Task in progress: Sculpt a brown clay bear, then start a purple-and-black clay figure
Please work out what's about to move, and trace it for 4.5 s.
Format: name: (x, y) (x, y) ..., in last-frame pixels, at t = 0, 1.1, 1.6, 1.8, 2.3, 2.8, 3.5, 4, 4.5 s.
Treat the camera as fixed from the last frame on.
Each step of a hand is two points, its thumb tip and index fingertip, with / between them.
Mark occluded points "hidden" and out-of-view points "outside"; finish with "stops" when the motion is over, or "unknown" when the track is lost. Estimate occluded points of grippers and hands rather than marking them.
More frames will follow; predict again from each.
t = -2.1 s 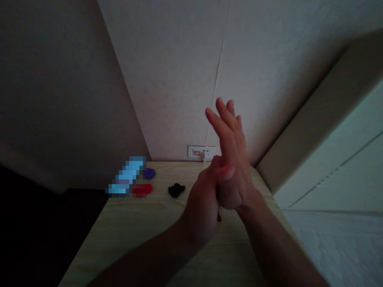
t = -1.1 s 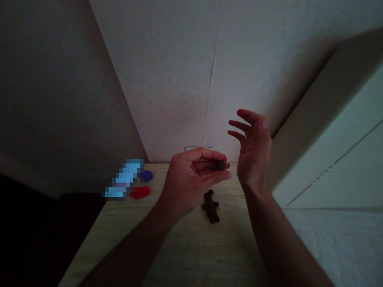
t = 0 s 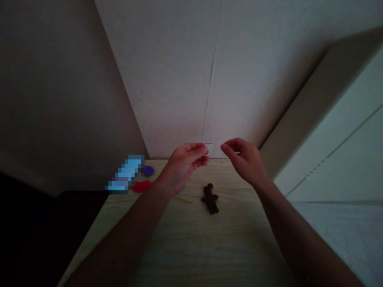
brown clay bear figure: (210, 199) (207, 198) (204, 198) (203, 199) (204, 200) (205, 201) (210, 207) (213, 207) (213, 207)
small brown clay ball: (208, 160) (193, 182) (199, 187) (199, 188) (200, 189) (198, 188) (200, 190) (200, 191) (210, 179)
left hand: (209, 149)/(207, 149) (194, 181)/(197, 177) (202, 191)/(200, 185) (201, 191)/(200, 183) (200, 191)/(202, 184) (201, 190)/(198, 186) (200, 191)/(202, 185) (202, 195)/(203, 186) (210, 182)/(208, 166)
right hand: (221, 145)/(223, 149) (206, 205)/(211, 201) (204, 207)/(207, 201) (204, 207)/(205, 202) (204, 208)/(205, 203) (204, 208)/(205, 203) (207, 212)/(210, 211) (213, 196)/(216, 194) (212, 184)/(212, 178)

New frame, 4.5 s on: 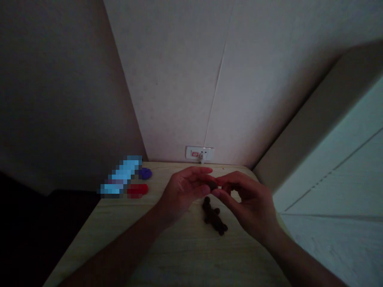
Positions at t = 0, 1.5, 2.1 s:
small brown clay ball: (212, 186) (203, 148) (202, 156)
left hand: (212, 189)/(211, 172) (207, 157)/(208, 140) (199, 156)/(210, 151)
right hand: (214, 191)/(215, 185) (205, 157)/(209, 156) (200, 166)/(204, 163)

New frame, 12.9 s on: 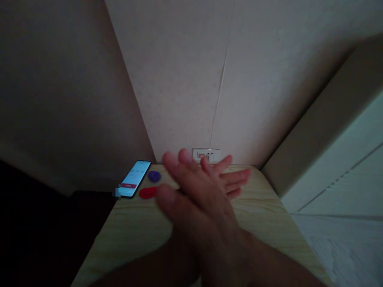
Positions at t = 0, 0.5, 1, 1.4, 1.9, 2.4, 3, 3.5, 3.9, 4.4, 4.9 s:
small brown clay ball: hidden hidden (235, 186) (235, 181) (232, 182) (210, 160) (211, 189) (212, 206) (207, 210) (195, 199) (198, 199)
left hand: (249, 163)/(223, 126) (181, 182)/(176, 148) unknown

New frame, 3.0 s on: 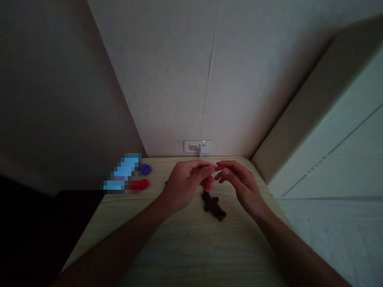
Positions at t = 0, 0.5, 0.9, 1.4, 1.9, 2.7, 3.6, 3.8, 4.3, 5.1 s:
brown clay bear figure: (213, 206) (213, 206) (213, 206) (213, 206) (211, 206) (205, 199) (202, 199) (201, 200) (200, 201) (203, 198)
small brown clay ball: (200, 177) (202, 194) (198, 198) (186, 190) (189, 189) stops
left hand: (218, 167)/(218, 172) (206, 195)/(210, 191) (203, 199)/(208, 197) (191, 187)/(193, 188) (189, 186)/(193, 183) (196, 192)/(194, 186) (195, 192)/(194, 186) (196, 193)/(195, 187) (196, 194)/(195, 188) (193, 191)/(191, 187)
right hand: (221, 170)/(217, 166) (222, 180)/(215, 178) (218, 184)/(212, 183) (212, 186)/(214, 183) (209, 210)/(210, 195) (201, 209)/(205, 201) (201, 205)/(199, 199) (200, 207)/(201, 200) (200, 207)/(201, 201) (203, 202)/(202, 196)

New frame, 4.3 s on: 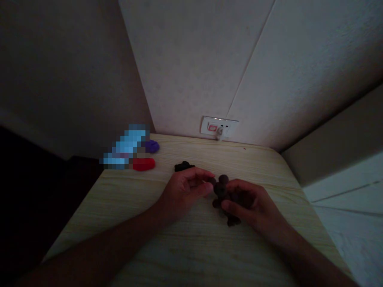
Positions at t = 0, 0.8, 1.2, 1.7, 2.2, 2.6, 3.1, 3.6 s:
small brown clay ball: (212, 182) (210, 181) (208, 177) (207, 177) stops
left hand: (216, 187)/(215, 178) (212, 182)/(210, 177) (212, 183)/(210, 171) (213, 180)/(212, 171) (213, 180)/(211, 175) (209, 176)/(209, 173) (207, 168)/(209, 172) (212, 178)/(210, 171)
right hand: (221, 205)/(220, 195) (224, 199)/(221, 189) stops

